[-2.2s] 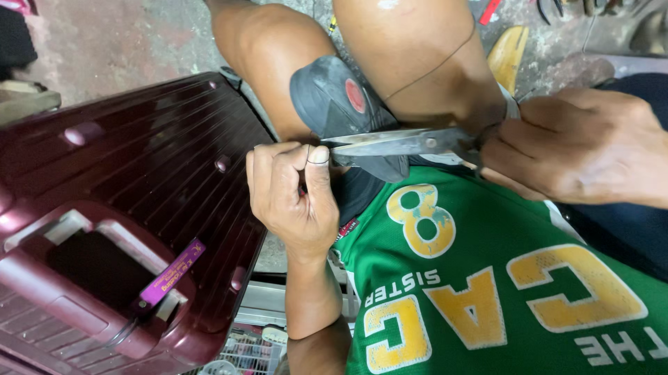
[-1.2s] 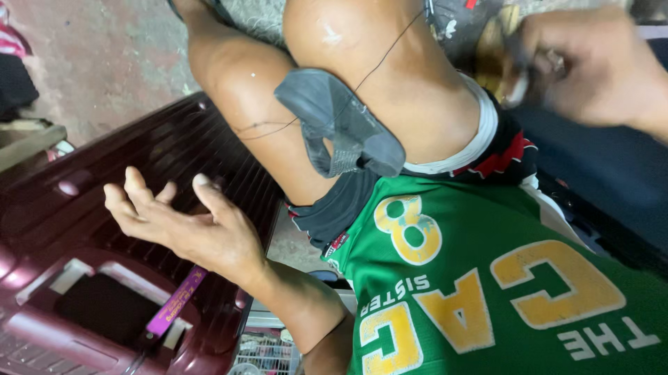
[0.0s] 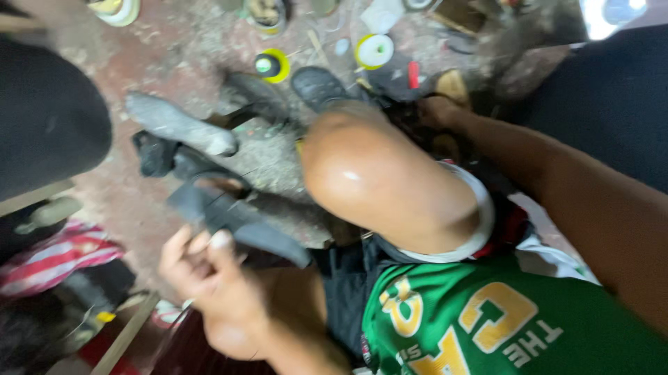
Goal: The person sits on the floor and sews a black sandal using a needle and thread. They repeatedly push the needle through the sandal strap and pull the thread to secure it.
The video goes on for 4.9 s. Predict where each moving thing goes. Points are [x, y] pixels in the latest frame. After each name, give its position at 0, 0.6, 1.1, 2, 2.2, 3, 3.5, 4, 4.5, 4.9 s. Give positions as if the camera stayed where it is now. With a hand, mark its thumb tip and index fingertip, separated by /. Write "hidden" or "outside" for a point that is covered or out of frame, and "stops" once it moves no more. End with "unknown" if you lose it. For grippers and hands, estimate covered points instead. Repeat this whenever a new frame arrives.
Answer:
black sandal: [238, 221] [250, 221] [261, 236] [293, 245] [284, 237] [280, 218] [265, 210] [272, 207] [216, 181] [213, 182]
red lighter: [413, 75] [419, 62] [417, 64] [323, 133] [266, 174] [283, 126] [283, 201] [255, 177] [206, 134] [213, 161]
left hand: [221, 237]/[187, 235] [214, 240]/[190, 217] [213, 264]/[193, 233] [261, 256]/[229, 235] [253, 251]/[223, 231] [259, 228]/[228, 214] [229, 234]/[201, 220] [198, 216]/[184, 186] [138, 220]/[119, 181] [136, 226]/[122, 180]
right hand: [418, 122]/[422, 117] [409, 61]/[430, 51] [411, 39]/[414, 37] [269, 243]/[258, 248] [237, 160]/[246, 163] [282, 134]/[277, 127] [276, 223]/[262, 196] [295, 190]/[258, 190] [225, 136]/[179, 112] [222, 175]/[197, 159]

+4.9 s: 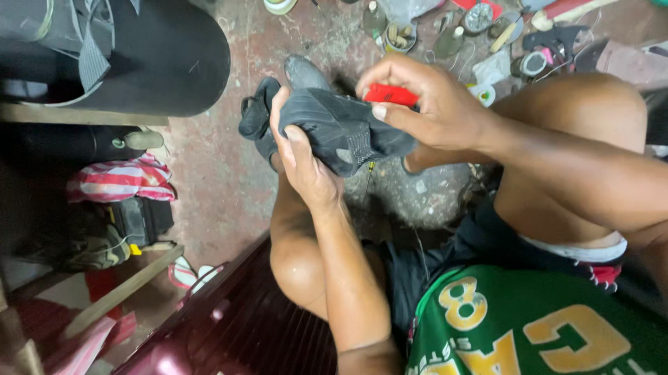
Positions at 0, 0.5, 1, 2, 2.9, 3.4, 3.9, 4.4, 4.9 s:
black sandal: [344, 130] [341, 130] [338, 131] [340, 132] [338, 134] [339, 136] [339, 139] [338, 150] [354, 131]
red lighter: [390, 95] [379, 107] [369, 117] [368, 121] [366, 124] [363, 128] [362, 131] [373, 99] [376, 87]
left hand: [287, 131]/[284, 96] [301, 129]/[291, 94] [308, 130]/[298, 94] [311, 133]/[297, 98] [315, 135]/[298, 101] [318, 136]/[300, 101] [317, 139]/[301, 102] [288, 152]/[289, 109] [295, 120]/[305, 95]
right hand: [377, 116]/[363, 95] [372, 108]/[375, 113] [371, 112]/[382, 120] [369, 112]/[372, 125] [371, 115]/[372, 128] [369, 121]/[371, 131] [370, 126]/[378, 135] [357, 118]/[372, 113] [357, 112]/[376, 105]

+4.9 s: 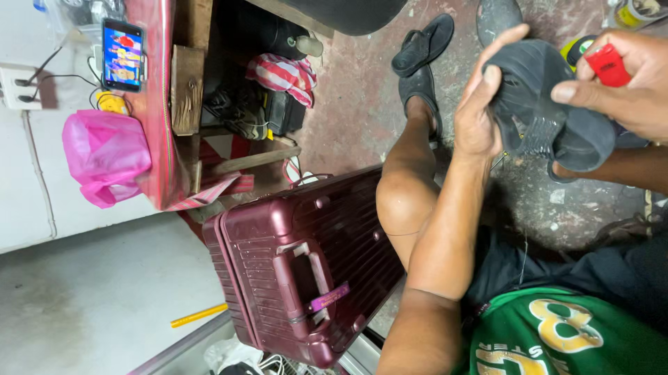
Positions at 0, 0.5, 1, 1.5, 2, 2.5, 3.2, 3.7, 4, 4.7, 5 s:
black sandal: [545, 106] [528, 99] [510, 119] [520, 121] [540, 116] [580, 128] [584, 135] [588, 149] [575, 67] [482, 68] [456, 71]
red lighter: [607, 66] [621, 56] [581, 82] [610, 69] [664, 57] outside outside outside [642, 58] [550, 34] [532, 34]
left hand: [491, 67]/[514, 46] [430, 71]/[458, 54] [402, 109]/[449, 64] [407, 122]/[456, 79] [431, 112]/[471, 92] [473, 130]/[495, 100] [492, 148]/[510, 125] [529, 123]/[531, 114] [503, 91]/[500, 111] [428, 107]/[444, 107] [404, 113]/[417, 110]
right hand: [560, 87]/[590, 88] [564, 87]/[578, 73] [551, 105]/[558, 93] [567, 95]/[588, 80] [596, 103]/[648, 67] [633, 142]/outside [637, 143]/outside [623, 99]/[664, 82] outside [538, 49]/[506, 38] [499, 54]/[465, 49]

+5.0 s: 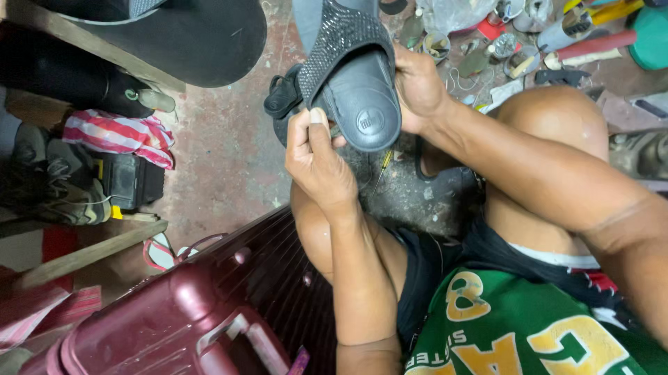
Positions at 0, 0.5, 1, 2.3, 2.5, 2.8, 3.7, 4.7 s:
black sandal: [350, 65] [348, 57] [340, 49] [354, 42] [363, 42] [384, 42] [410, 84] [394, 161]
red lighter: [402, 26] [374, 31] [398, 30] [547, 152] [552, 142] stops
brass-handled sewing awl: hidden hidden hidden [481, 145] [481, 145] [485, 145] [499, 138] [461, 208]
left hand: [314, 113]/[326, 107] [315, 110]/[306, 98] [335, 98]/[341, 114] [326, 93]/[324, 106] [338, 85]/[335, 107] [360, 77]/[360, 88] [381, 111]/[378, 115] [402, 205]/[391, 194]
right hand: [379, 46]/[349, 48] [364, 32]/[341, 38] [349, 64]/[377, 43] [536, 159]/[548, 152] [504, 163]/[507, 160] [482, 150]/[493, 140] [495, 136]/[500, 138] [478, 222]/[457, 207]

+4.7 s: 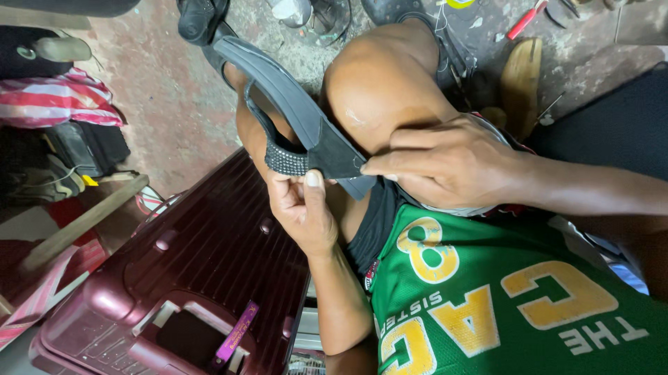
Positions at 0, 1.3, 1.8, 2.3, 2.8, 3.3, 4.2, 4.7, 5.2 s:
black sandal: [294, 117] [283, 107] [280, 104] [282, 103] [282, 102] [279, 105] [295, 134] stops
brass-handled sewing awl: [367, 173] [361, 160] [354, 157] [363, 153] [363, 155] [362, 156] [383, 138] [377, 132] [376, 158]
left hand: [312, 171]/[301, 157] [356, 180]/[314, 162] [347, 175]/[304, 149] [349, 174]/[312, 160] [351, 178]/[308, 157] [351, 174]/[311, 165] [270, 215]/[256, 208] [279, 221]/[274, 222] [283, 220]/[277, 226]
right hand: [397, 178]/[369, 166] [400, 158]/[364, 152] [393, 156]/[356, 147] [393, 153]/[362, 148] [400, 152]/[360, 149] [387, 149]/[365, 147] [386, 147]/[369, 140] [385, 147]/[363, 140] [382, 174]/[359, 164]

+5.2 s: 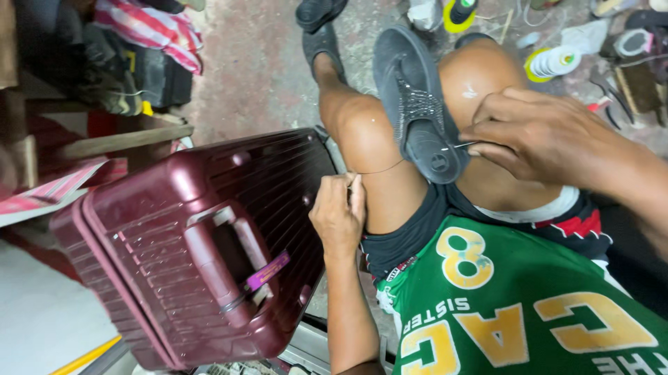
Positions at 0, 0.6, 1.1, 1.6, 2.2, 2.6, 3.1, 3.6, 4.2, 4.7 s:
brass-handled sewing awl: [472, 144] [505, 130] [505, 130] [505, 130] [505, 130] [505, 130] [466, 148] [458, 155] [447, 156] [445, 155]
black thread: [378, 171] [400, 219] [377, 206] [374, 225] [402, 213] [414, 208] [424, 181] [433, 154] stops
left hand: [357, 178]/[351, 180] [373, 225]/[373, 221] [286, 245]/[294, 244] [323, 232]/[326, 239] [349, 203]/[355, 205] [408, 215]/[402, 209] [391, 196]/[394, 196] [418, 160]/[426, 151] [429, 161]/[424, 156] [430, 158]/[424, 156]
right hand: [480, 153]/[464, 136] [432, 216]/[428, 211] [467, 176]/[457, 166] [474, 183]/[473, 154] [430, 223]/[428, 217] [431, 205]/[433, 198] [477, 155]/[480, 132] [477, 159]/[477, 146] [474, 154]/[468, 144] [480, 162]/[474, 149]

